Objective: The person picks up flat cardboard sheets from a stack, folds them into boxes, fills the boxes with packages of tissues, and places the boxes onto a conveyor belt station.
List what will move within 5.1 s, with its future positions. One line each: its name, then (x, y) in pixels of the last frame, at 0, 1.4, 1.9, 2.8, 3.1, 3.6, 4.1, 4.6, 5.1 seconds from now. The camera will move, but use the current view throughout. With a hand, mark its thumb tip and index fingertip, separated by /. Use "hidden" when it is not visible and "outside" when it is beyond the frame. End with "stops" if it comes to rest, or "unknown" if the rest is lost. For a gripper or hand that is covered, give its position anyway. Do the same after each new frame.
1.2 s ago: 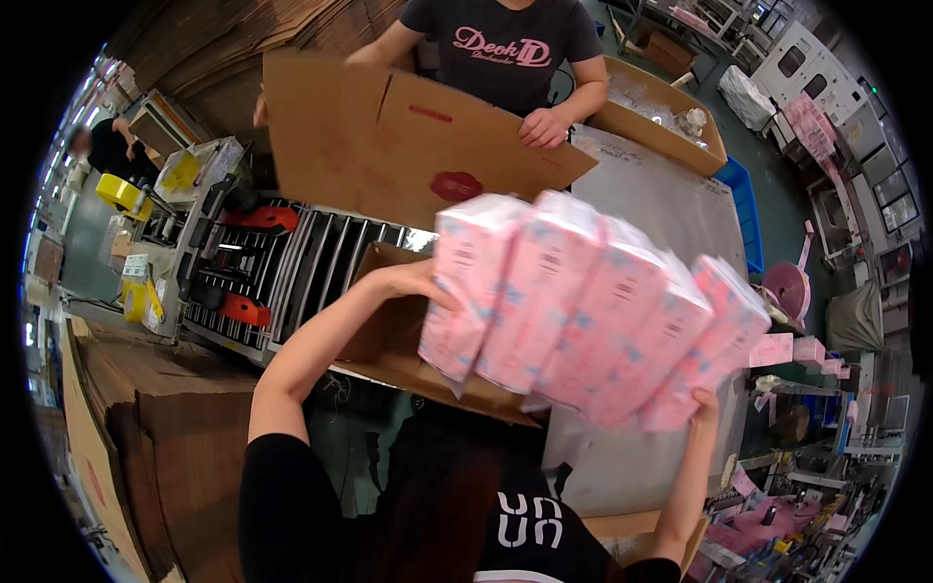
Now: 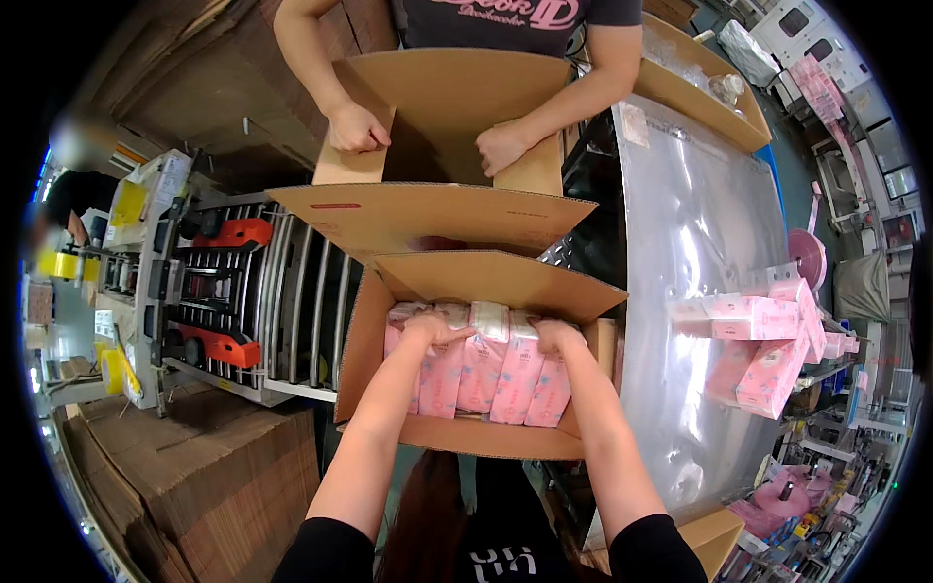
bunch of pink tissue packs: (481, 364) (472, 387) (451, 384) (451, 384) (451, 384) (451, 384) (451, 384) (451, 384) hidden
pink tissue pack: hidden (775, 331) (766, 331) (743, 323) (727, 343) (716, 392) (626, 427) (585, 380) (373, 464)
pink tissue pack: hidden (784, 406) (724, 428) (707, 440) (707, 440) (707, 440) (676, 434) (675, 368) (422, 428)
pink tissue pack: hidden hidden (706, 474) (706, 474) (706, 474) (706, 474) (676, 475) (697, 413) (478, 428)
pink tissue pack: hidden hidden (795, 326) (767, 368) (751, 436) (714, 483) (705, 490) (737, 426) (529, 428)
pink tissue pack: hidden hidden (902, 419) (902, 419) (873, 422) (793, 488) (786, 510) (804, 498) (576, 507)
left hand: (473, 335)/(444, 317) (568, 394)/(570, 382) (727, 370)/(749, 319) (712, 348)/(735, 299) (690, 376)/(715, 324) (683, 424)/(699, 372) (668, 428)/(638, 410) (601, 421)/(603, 373) (340, 466)/(344, 440)
right hand: (548, 347)/(532, 321) (758, 362)/(766, 350) (759, 407)/(773, 408) (762, 368)/(791, 336) (768, 417)/(797, 390) (713, 501)/(731, 505) (712, 505)/(697, 494) (745, 442)/(733, 420) (561, 489)/(577, 446)

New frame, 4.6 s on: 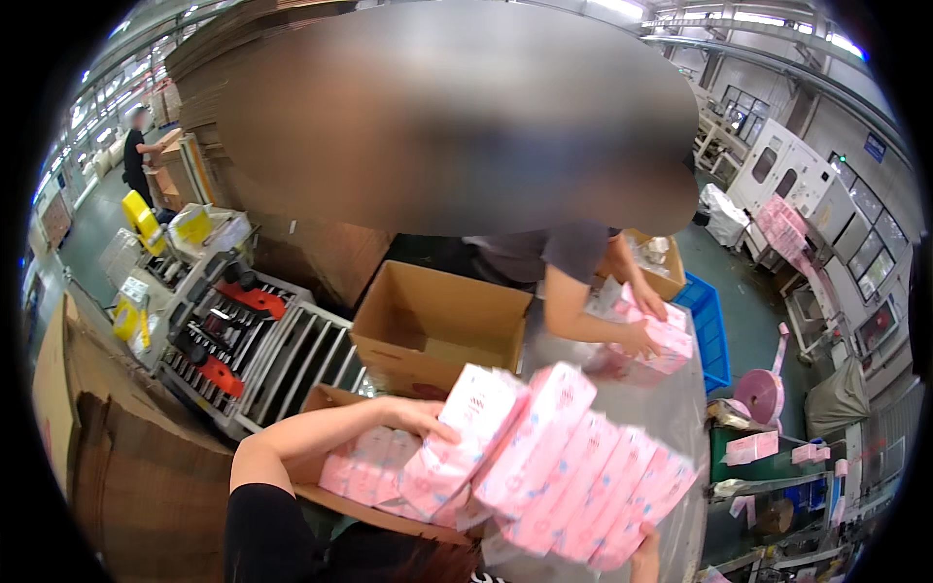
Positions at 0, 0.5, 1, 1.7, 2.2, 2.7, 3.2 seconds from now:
brown cardboard box: (382, 469) (382, 469) (382, 469) (390, 462) (349, 414) (296, 375) (299, 387)
pink tissue pack: (462, 437) (301, 464) (319, 437) (327, 443) (301, 387) hidden hidden
pink tissue pack: (535, 437) (343, 447) (348, 447) (358, 457) (330, 405) hidden hidden
pink tissue pack: (566, 482) (384, 467) (384, 464) (394, 464) (351, 418) hidden hidden
pink tissue pack: (606, 493) (421, 475) (423, 469) (428, 467) (377, 436) hidden hidden
pink tissue pack: (644, 507) (433, 510) (447, 475) (454, 481) (418, 457) hidden hidden
left hand: (455, 443)/(472, 428) (275, 465)/(286, 448) (336, 441)/(358, 414) (305, 461)/(302, 434) (283, 377)/(301, 358) (284, 385)/(295, 358) (284, 367)/(288, 358)
right hand: (639, 525)/(627, 510) (444, 539)/(462, 506) (453, 486)/(449, 442) (391, 495)/(388, 466) (367, 435)/(395, 416) (291, 446)/(319, 415) (344, 433)/(368, 436)

